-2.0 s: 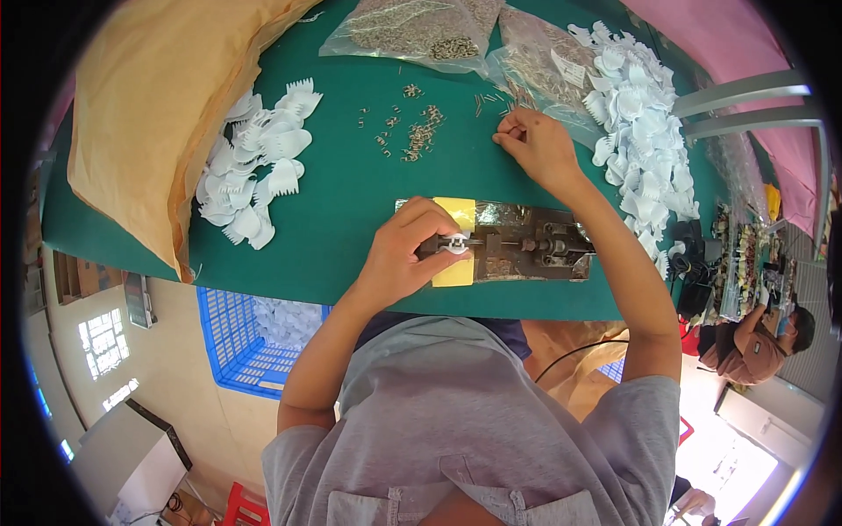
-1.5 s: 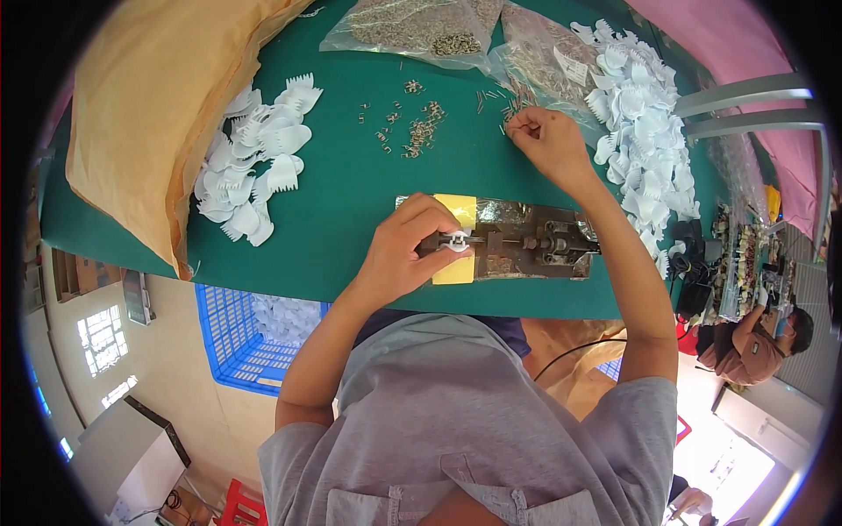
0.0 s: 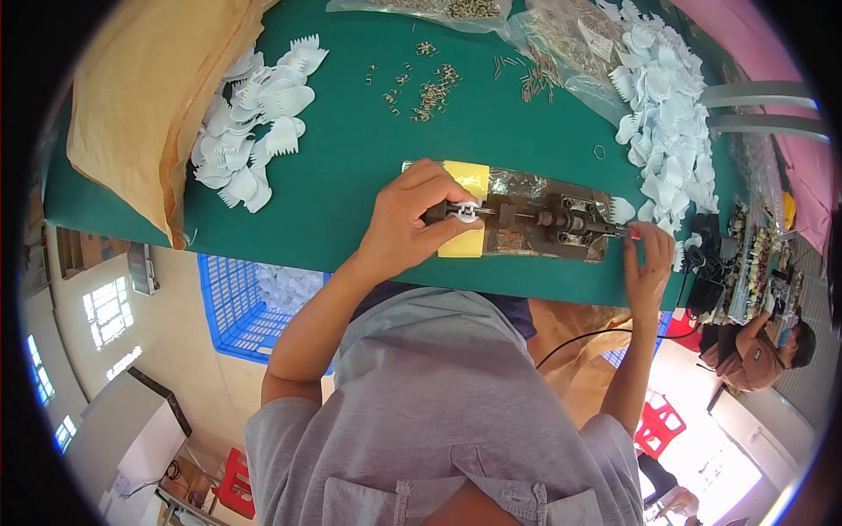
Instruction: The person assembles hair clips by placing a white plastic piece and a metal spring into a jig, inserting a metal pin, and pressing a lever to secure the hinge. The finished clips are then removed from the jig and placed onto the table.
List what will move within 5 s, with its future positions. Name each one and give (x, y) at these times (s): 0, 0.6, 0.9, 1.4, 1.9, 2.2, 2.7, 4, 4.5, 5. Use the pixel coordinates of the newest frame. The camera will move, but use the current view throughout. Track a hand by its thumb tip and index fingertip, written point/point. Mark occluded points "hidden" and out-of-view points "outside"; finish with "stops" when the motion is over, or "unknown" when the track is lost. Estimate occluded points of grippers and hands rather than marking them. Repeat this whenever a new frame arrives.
left hand: (473, 223)/(463, 204) (471, 224)/(461, 203) (470, 222)/(459, 204) (470, 222)/(461, 204) (271, 253)/(250, 232) (252, 205)/(245, 191) (412, 254)/(444, 229) (445, 222)/(459, 165) (453, 226)/(457, 179) (458, 226)/(461, 178)
right hand: (634, 245)/(636, 227) (641, 247)/(643, 231) (688, 230)/(679, 211) (694, 220)/(687, 201) (674, 218)/(674, 211) (673, 226)/(667, 212) (632, 148)/(620, 128) (483, 217)/(478, 197) (555, 113)/(554, 110) (533, 122)/(541, 121)

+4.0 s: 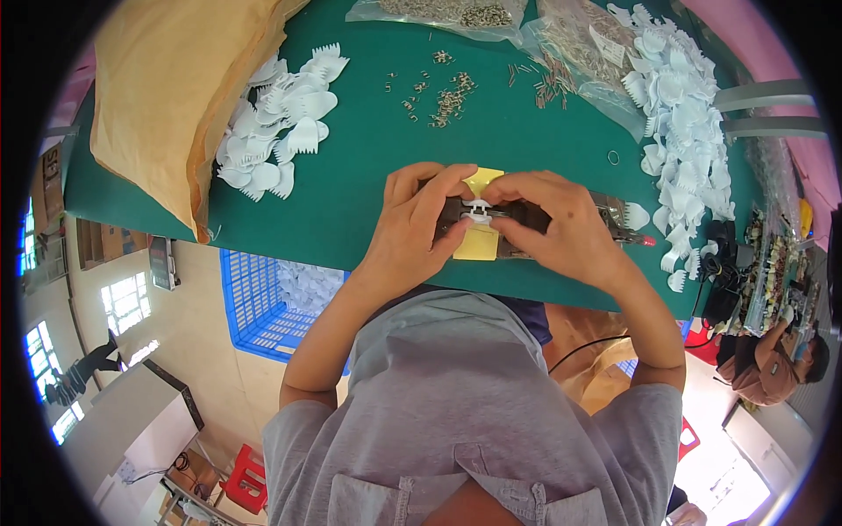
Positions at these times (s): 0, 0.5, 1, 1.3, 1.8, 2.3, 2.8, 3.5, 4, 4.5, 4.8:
small metal spring: hidden hidden hidden hidden hidden hidden hidden (438, 99) (492, 113) (479, 94) (477, 91)
thin metal pin: hidden hidden (547, 131) (533, 153) (499, 209) hidden hidden hidden hidden hidden hidden
left hand: (461, 224)/(473, 167) (469, 228)/(472, 181) (474, 228)/(476, 181) (476, 228)/(477, 181) (473, 226)/(477, 179) (478, 231)/(485, 202) stops
right hand: (497, 218)/(492, 199) (570, 118)/(568, 115) (549, 127)/(556, 126) (540, 167)/(541, 159) (514, 221)/(514, 218) (472, 134)/(467, 128) (438, 113)/(434, 105) (438, 95)/(442, 95) (496, 109)/(498, 110) (478, 91)/(474, 96) (483, 88)/(479, 93)

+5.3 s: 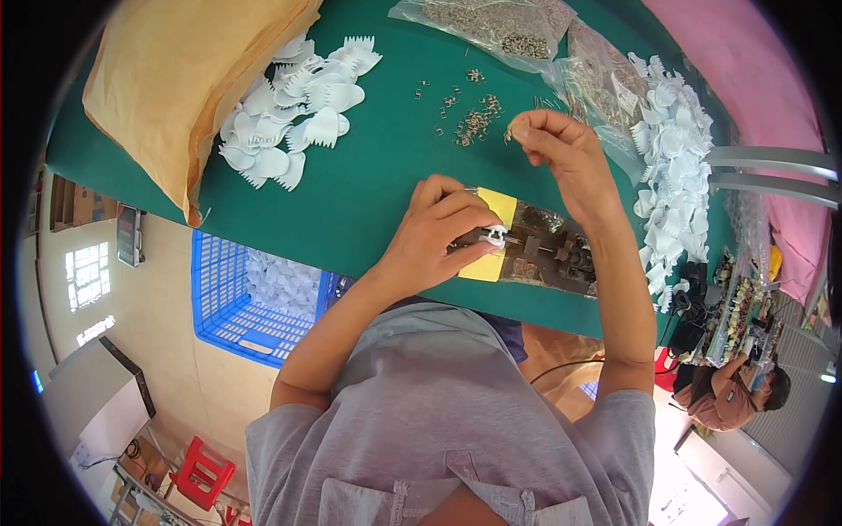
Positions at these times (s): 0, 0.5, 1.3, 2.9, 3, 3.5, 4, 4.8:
metal press jig with red-tipped lever: (529, 245) (529, 245) (529, 245) (529, 245) (529, 245) (545, 251) (556, 256) (533, 249)
small metal spring: (508, 134) (507, 138) (496, 234) hidden hidden hidden hidden hidden
left hand: (485, 250)/(494, 227) (486, 250)/(493, 227) (485, 251)/(487, 226) (492, 246)/(484, 225) (495, 246)/(485, 226) (491, 246)/(483, 228) (487, 239)/(480, 225) (312, 235)/(297, 208)
right hand: (520, 131)/(513, 133) (519, 134)/(513, 137) (509, 236)/(510, 232) (589, 231)/(591, 223) (617, 243)/(616, 237) (688, 258)/(663, 247) (701, 253)/(686, 279) (700, 254)/(686, 269)

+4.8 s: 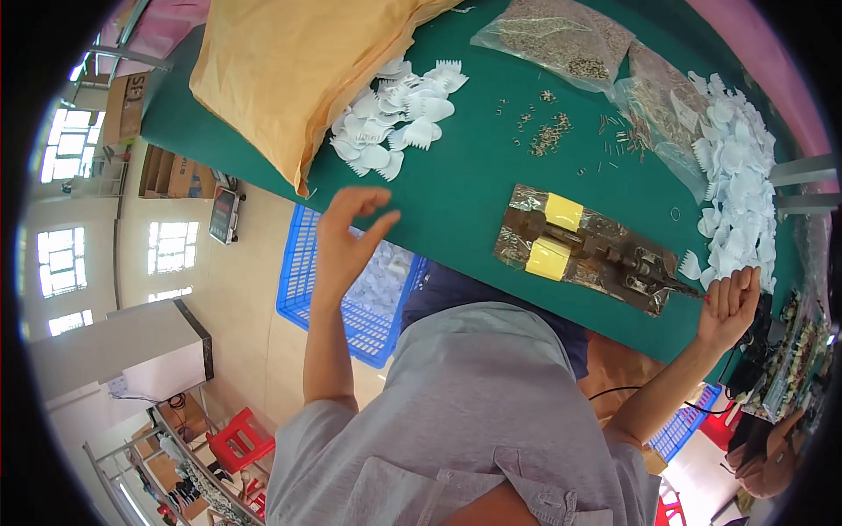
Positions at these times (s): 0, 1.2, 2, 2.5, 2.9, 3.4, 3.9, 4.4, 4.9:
thin metal pin: hidden hidden hidden hidden hidden (610, 167) (567, 237) stops
left hand: (399, 221)/(389, 197) (535, 253)/(543, 246) (532, 243)/(537, 226) (535, 244)/(553, 192) (540, 247)/(553, 217) (542, 248)/(565, 229) (543, 250)/(555, 229) stops
right hand: (757, 274)/(743, 288) (681, 242)/(682, 217) (571, 225)/(565, 206) (562, 249)/(559, 224) (573, 238)/(579, 223) (614, 171)/(618, 164) (574, 241)/(578, 233) (594, 207)/(593, 191) (600, 240)/(603, 235)

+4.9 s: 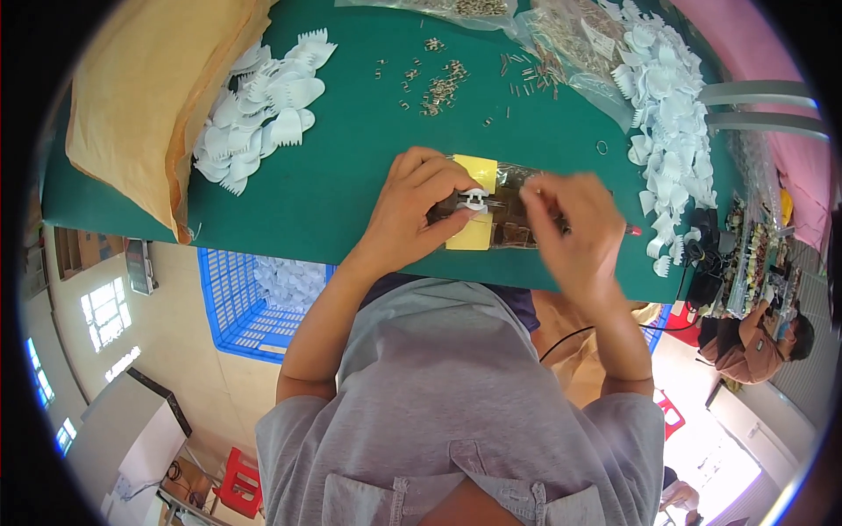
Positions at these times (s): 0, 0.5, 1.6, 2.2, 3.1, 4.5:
small metal spring: (487, 121) (487, 121) (487, 121) (486, 126) (489, 182) (477, 193)
right hand: (530, 198)/(534, 192) (512, 120)/(519, 122) (511, 191)/(508, 182) (492, 123)/(497, 122) (499, 173)/(499, 173) (479, 198)/(480, 177)

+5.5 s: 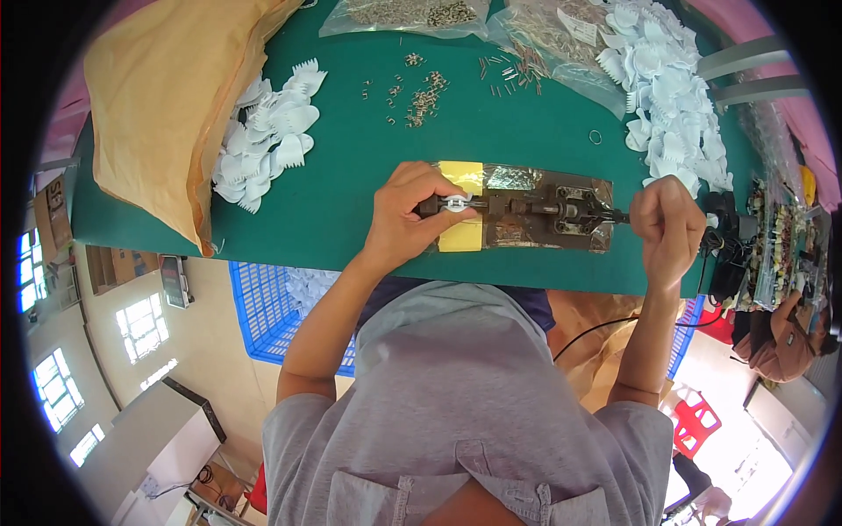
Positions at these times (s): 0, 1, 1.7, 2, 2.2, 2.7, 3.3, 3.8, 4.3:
white plastic hair clip: (455, 203) (457, 201) (452, 197) (291, 254) (272, 284) hidden hidden hidden hidden
left hand: (471, 215)/(454, 198) (467, 211)/(458, 194) (460, 212)/(456, 191) (271, 255)/(274, 245) (252, 286)/(260, 281) (294, 286)/(298, 291) (314, 292)/(306, 294) (432, 258)/(410, 163) (411, 247)/(389, 173)
right hand: (675, 181)/(648, 207) (682, 179)/(663, 217) (702, 192)/(686, 204) (540, 254)/(549, 246) (463, 267)/(469, 251) (471, 249)/(475, 234) (579, 236)/(599, 202) (595, 243)/(620, 192) (605, 253)/(623, 198)

